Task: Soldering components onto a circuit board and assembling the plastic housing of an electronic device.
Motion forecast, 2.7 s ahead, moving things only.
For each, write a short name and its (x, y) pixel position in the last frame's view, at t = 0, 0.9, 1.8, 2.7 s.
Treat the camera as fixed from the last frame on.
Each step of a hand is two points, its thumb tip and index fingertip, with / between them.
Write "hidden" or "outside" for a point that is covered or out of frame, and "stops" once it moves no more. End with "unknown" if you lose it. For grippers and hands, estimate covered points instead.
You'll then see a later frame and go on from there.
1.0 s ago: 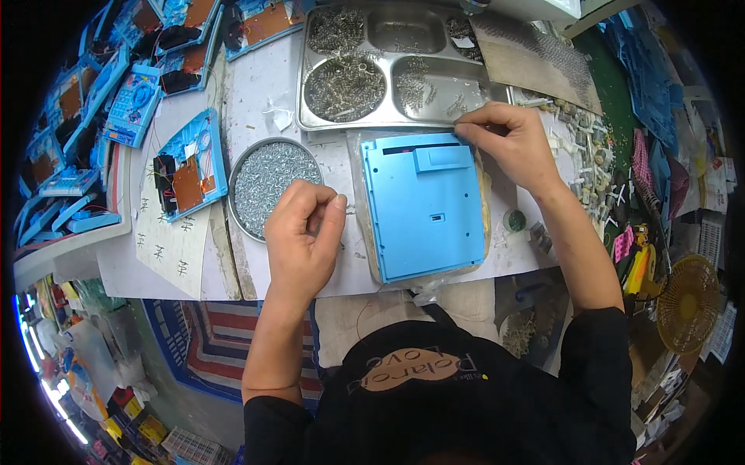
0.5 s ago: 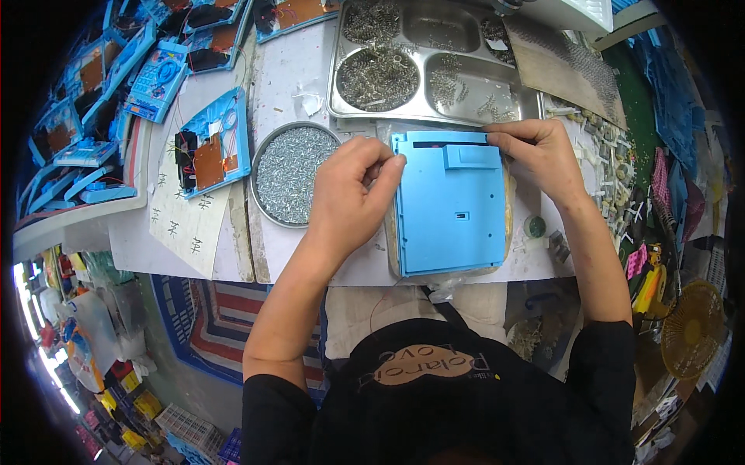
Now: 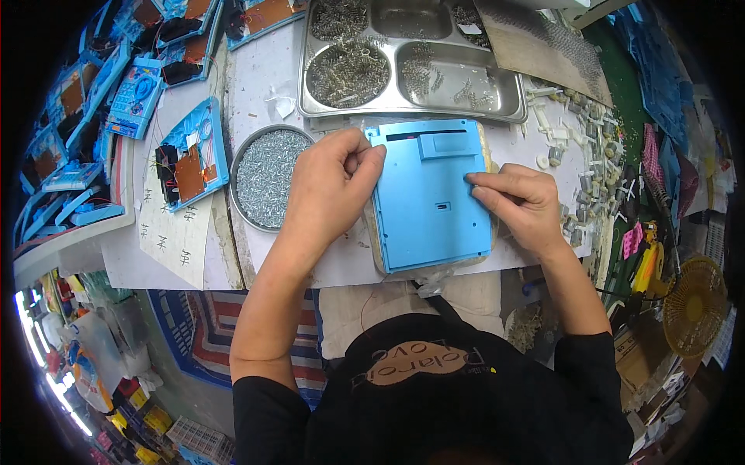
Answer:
small silver screw: (467, 177) (483, 172) hidden hidden
left hand: (379, 156)/(361, 165) (382, 151)/(368, 160) (275, 181)/(269, 178) (314, 196)/(311, 196)
right hand: (476, 193)/(470, 177) (493, 196)/(488, 171) (287, 143)/(285, 137) (474, 232)/(489, 203)

